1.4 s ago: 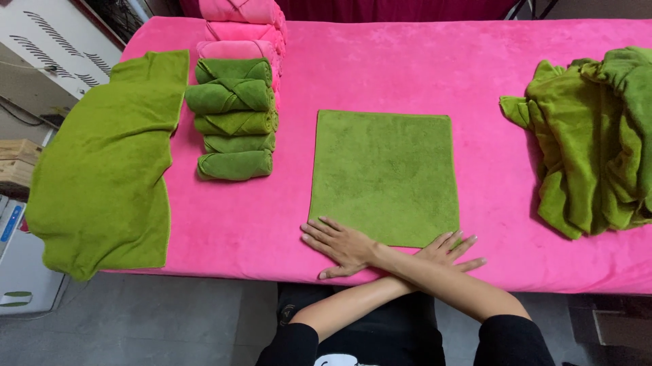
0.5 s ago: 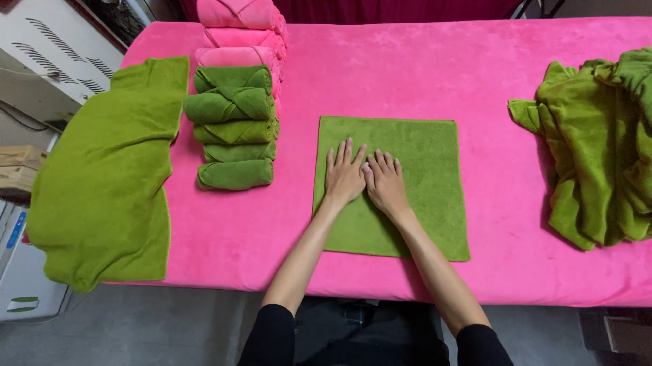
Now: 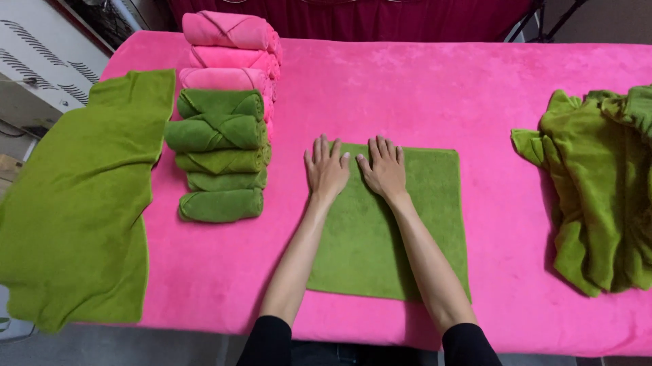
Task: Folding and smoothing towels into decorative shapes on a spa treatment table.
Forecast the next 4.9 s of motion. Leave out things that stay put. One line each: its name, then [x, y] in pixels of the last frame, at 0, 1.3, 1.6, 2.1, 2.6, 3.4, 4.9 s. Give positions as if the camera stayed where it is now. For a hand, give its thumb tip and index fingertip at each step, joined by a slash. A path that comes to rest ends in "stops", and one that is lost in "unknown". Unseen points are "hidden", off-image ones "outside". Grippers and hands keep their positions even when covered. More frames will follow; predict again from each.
left hand: [346, 154]/[339, 139] [343, 147]/[340, 143] [354, 151]/[354, 146] [355, 151]/[356, 147] [358, 152]/[360, 147] [364, 158]/[366, 153] [389, 217]/[400, 214]
right hand: [357, 156]/[370, 139] [363, 170]/[359, 167] [324, 204]/[319, 200] [307, 226]/[296, 220] [337, 198]/[330, 196] [382, 166]/[376, 164] [426, 143]/[417, 134]

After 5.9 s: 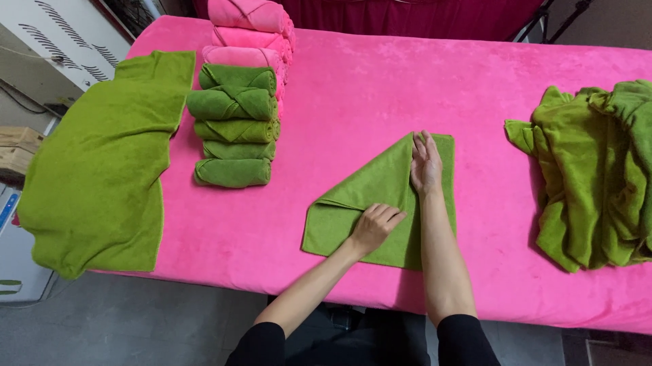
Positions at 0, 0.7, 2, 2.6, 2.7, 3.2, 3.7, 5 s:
left hand: [396, 214]/[403, 216] [399, 215]/[403, 217] [393, 215]/[402, 219] [392, 218]/[403, 219] [394, 219]/[403, 219] [407, 226]/[404, 219] [385, 179]/[397, 163] [382, 188]/[380, 163]
right hand: [430, 139]/[425, 131] [430, 138]/[425, 129] [430, 137]/[425, 128] [426, 136]/[423, 128] [425, 136]/[423, 128] [391, 155]/[393, 142] [385, 166]/[385, 158] [380, 162]/[388, 142]

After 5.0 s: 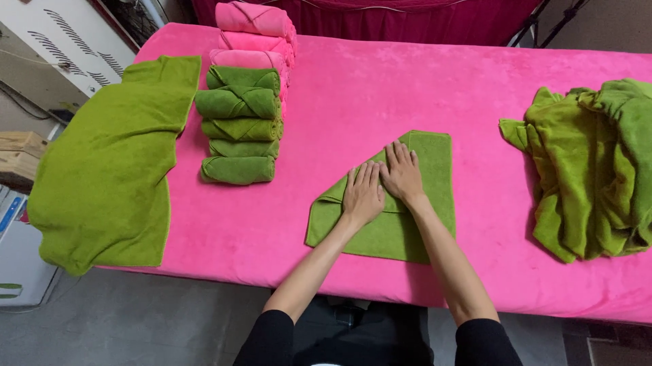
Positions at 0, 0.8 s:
left hand: [381, 187]/[378, 163] [390, 169]/[386, 148]
right hand: [378, 163]/[386, 144] [388, 149]/[401, 134]

